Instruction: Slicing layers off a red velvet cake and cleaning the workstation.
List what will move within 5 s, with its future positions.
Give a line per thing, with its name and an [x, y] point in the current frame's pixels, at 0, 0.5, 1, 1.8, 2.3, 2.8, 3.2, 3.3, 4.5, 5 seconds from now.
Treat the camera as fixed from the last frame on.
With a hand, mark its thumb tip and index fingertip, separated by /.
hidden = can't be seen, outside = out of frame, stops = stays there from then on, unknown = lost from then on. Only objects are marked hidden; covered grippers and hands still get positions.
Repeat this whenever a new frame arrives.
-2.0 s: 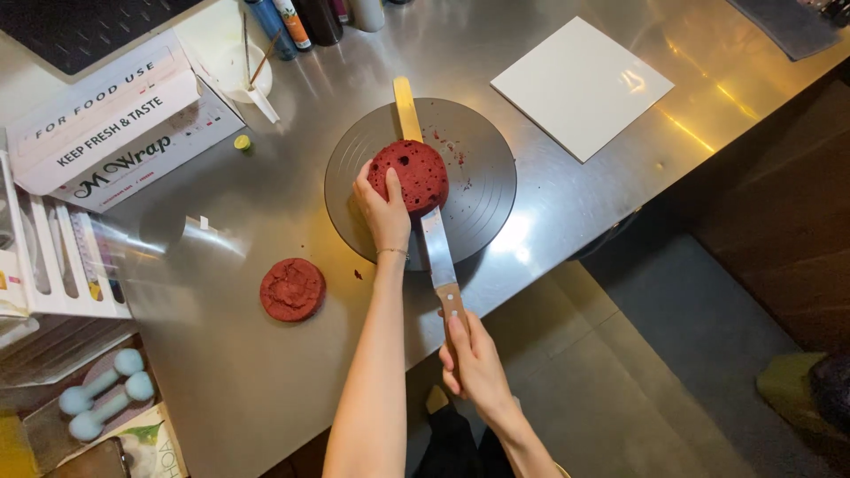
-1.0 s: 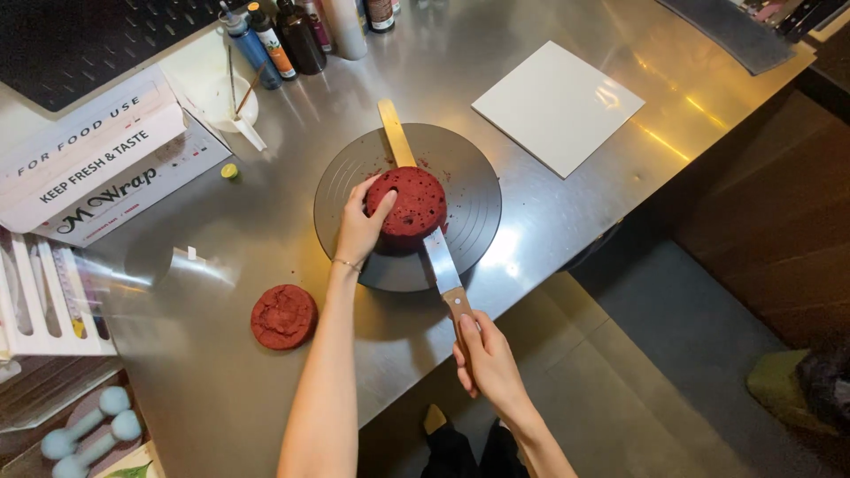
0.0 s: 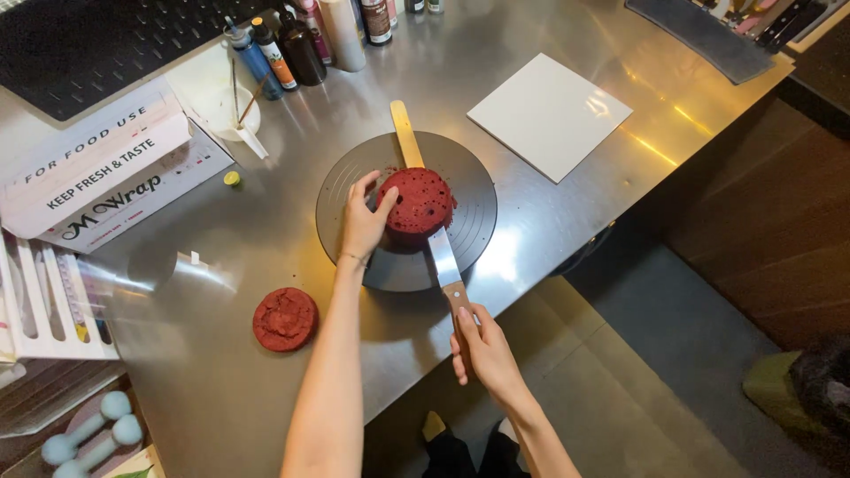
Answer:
long knife with wooden handle: [437, 240] [435, 230] [431, 213] [431, 213] [425, 208] [417, 216] [416, 191] [441, 164] [460, 143] [460, 143]
red velvet cake with holey cut top: [416, 202] [418, 192] [414, 190] [410, 178] [407, 182] [402, 178] [393, 163] [387, 160] [424, 143] [237, 416]
left hand: [388, 189]/[371, 175] [398, 193]/[381, 182] [400, 187]/[385, 173] [386, 178]/[371, 167] [394, 172]/[379, 160] [381, 171]/[363, 165] [362, 158]/[351, 154] [361, 160]/[345, 156] [412, 142]/[371, 146] [218, 419]/[214, 433]
right hand: [461, 309]/[447, 315] [449, 297]/[433, 303] [444, 272]/[428, 288] [448, 280]/[432, 291] [439, 269]/[430, 281] [435, 281]/[426, 289] [443, 270]/[449, 267] [477, 254]/[489, 247] [503, 117]/[490, 109] [518, 160]/[513, 162]

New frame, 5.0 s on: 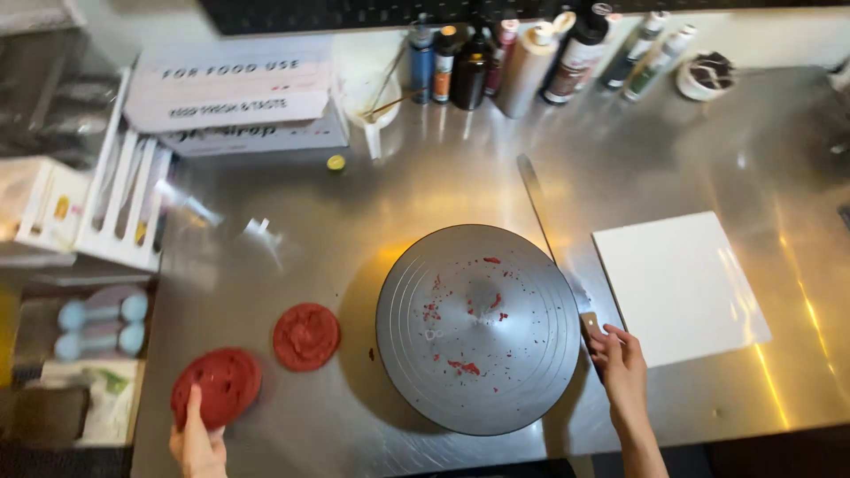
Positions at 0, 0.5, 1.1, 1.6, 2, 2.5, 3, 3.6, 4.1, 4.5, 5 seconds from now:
long knife with wooden handle: [562, 266] [562, 266] [554, 257] [758, 278] outside outside outside outside outside outside outside
right hand: [613, 334]/[605, 326] [720, 391]/[692, 376] [844, 350]/[826, 347] unknown

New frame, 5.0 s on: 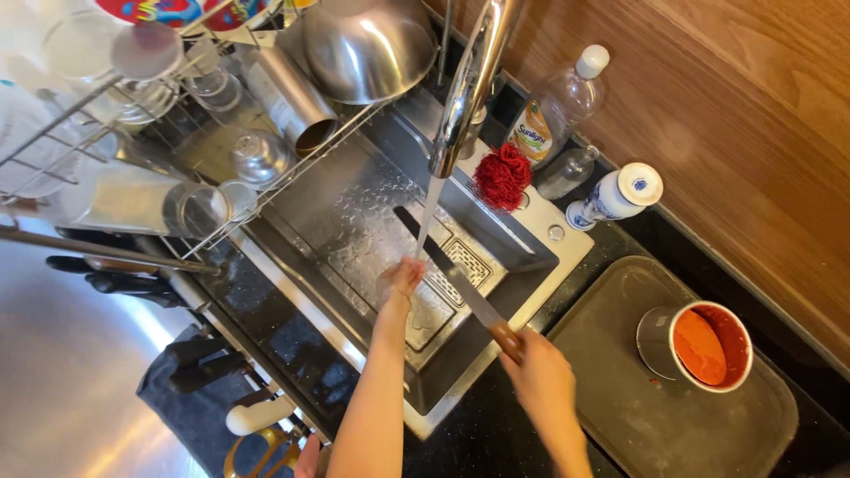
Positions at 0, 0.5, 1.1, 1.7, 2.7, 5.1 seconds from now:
long knife with wooden handle: [461, 285] [409, 239] [452, 304] [535, 350] [95, 375] hidden
left hand: [407, 257]/[411, 261] [440, 260]/[440, 262] [409, 257]/[407, 263] [419, 105]/[442, 139] outside outside
right hand: [503, 353]/[517, 338] [447, 297]/[460, 278] [517, 378]/[525, 351] [676, 447]/[676, 418] [180, 353]/[124, 299] unknown

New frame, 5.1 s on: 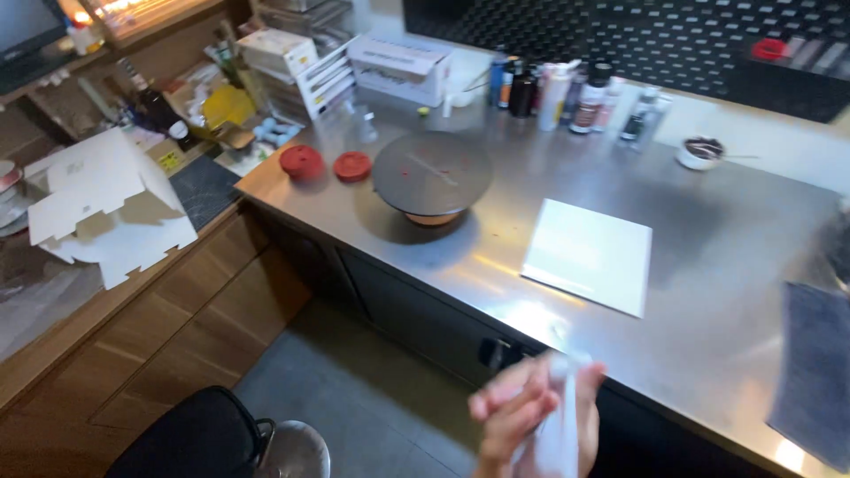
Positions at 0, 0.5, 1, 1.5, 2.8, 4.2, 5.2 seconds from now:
white paper tissue: [558, 418] [415, 264] [521, 180] [518, 202] [482, 228] [465, 237] [501, 223]
left hand: [542, 425]/[528, 396] [416, 268]/[418, 261] [421, 272]/[429, 283] [366, 279]/[375, 283] [387, 302]/[400, 300] [361, 295]/[370, 289] [398, 219]/[405, 219]

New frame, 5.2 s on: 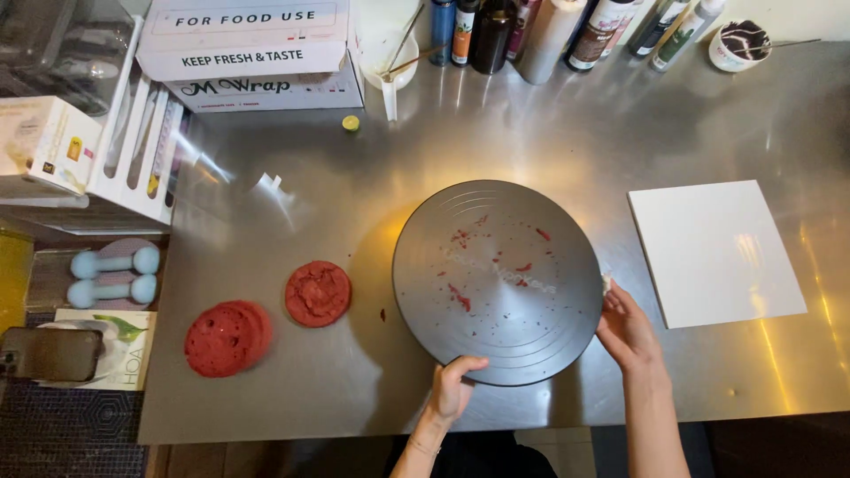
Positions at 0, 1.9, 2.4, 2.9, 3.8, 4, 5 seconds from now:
round grey cake turntable: [497, 283] outside outside outside outside outside outside
white paper tissue: [606, 284] outside outside outside outside outside outside
left hand: [476, 364]/[483, 355] outside outside outside outside outside outside
right hand: [614, 289]/[602, 284] outside outside outside outside outside outside

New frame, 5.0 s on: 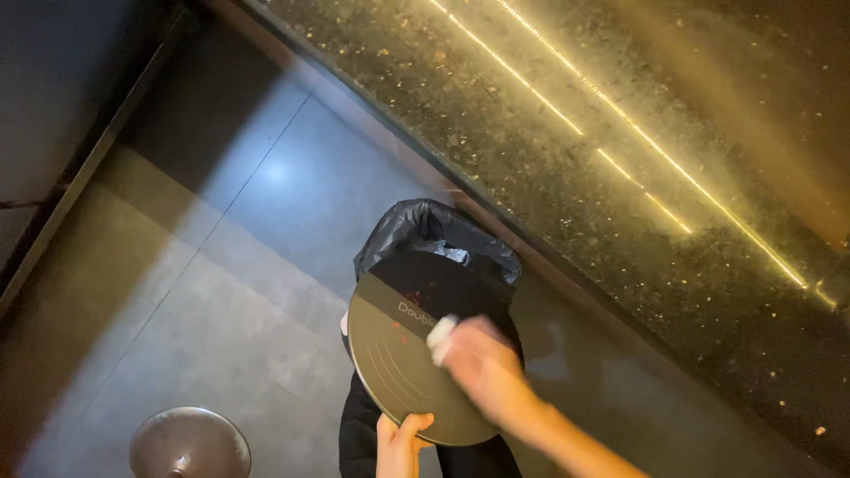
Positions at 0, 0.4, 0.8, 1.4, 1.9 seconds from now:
round grey cake turntable: [433, 348] [449, 361] [455, 363] [466, 367] [430, 363]
white paper tissue: [441, 337] [494, 263] [466, 266] [444, 297] [426, 391]
left hand: [422, 417]/[416, 396] [436, 427]/[428, 401] [443, 428]/[441, 400] [454, 437]/[448, 405] [431, 440]/[425, 407]
right hand: [452, 355]/[456, 346] [494, 267]/[492, 262] [469, 272]/[469, 269] [453, 315]/[454, 307] [437, 411]/[432, 410]

